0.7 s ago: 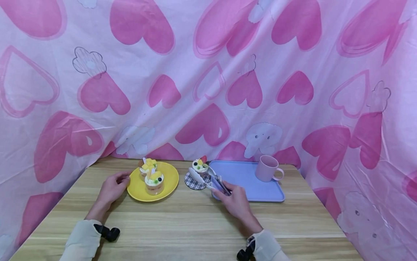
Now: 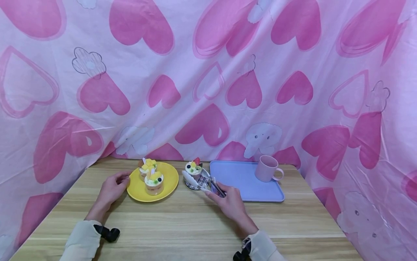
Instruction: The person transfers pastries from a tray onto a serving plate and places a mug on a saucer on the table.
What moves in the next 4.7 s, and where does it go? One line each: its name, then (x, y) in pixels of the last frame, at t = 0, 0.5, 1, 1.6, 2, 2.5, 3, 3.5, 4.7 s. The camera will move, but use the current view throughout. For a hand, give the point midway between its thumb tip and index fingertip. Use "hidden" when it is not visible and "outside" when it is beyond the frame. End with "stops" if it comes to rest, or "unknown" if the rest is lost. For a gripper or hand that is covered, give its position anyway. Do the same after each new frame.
cupcake with strawberry topping: (194, 170) (190, 171) (182, 173) (174, 172) (171, 172) (167, 172) (167, 173) (167, 173) (163, 176)
metal tongs with white tips: (208, 186) (205, 186) (197, 187) (189, 186) (186, 186) (185, 187) (188, 189) (189, 190) (191, 194)
cupcake with orange and blueberry topping: (154, 183) (154, 183) (154, 183) (154, 183) (151, 184) (149, 185) (150, 185) (149, 185) (145, 185)
right hand: (211, 188) (208, 188) (200, 190) (192, 188) (189, 188) (189, 190) (192, 192) (192, 194) (192, 199)

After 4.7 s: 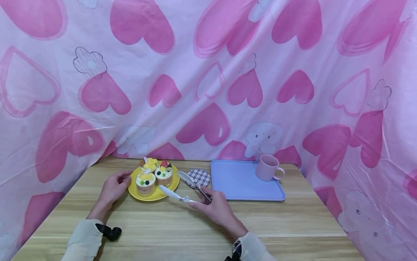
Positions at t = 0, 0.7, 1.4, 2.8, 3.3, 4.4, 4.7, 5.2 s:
metal tongs with white tips: (192, 194) (206, 190) (218, 183) (259, 193) (267, 196) (275, 205) stops
right hand: (193, 198) (205, 193) (219, 187) (262, 199) (274, 203) (279, 214) (279, 213) (282, 196)

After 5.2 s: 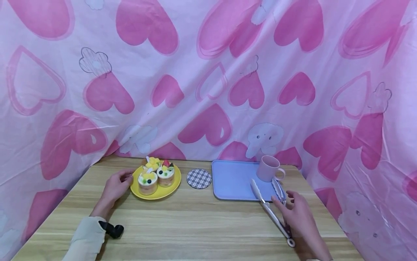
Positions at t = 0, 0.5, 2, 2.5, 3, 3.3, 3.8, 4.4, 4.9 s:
left hand: (131, 175) (129, 173) (191, 172) (199, 181) (199, 181) (199, 181) stops
right hand: (283, 196) (282, 186) (278, 169) (278, 170) (280, 170) (278, 169) (280, 167) (281, 164) (280, 159)

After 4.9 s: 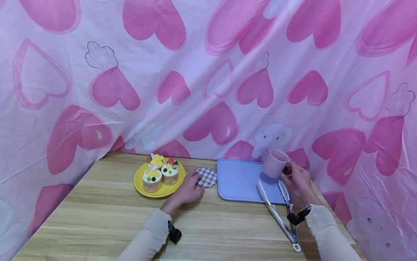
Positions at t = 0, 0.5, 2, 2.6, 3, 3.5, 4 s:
pink mug: (276, 163) (265, 161) (233, 163) (221, 165) (214, 167) (210, 168) hidden
right hand: (288, 160) (278, 158) (245, 160) (231, 162) (224, 163) (220, 163) unknown

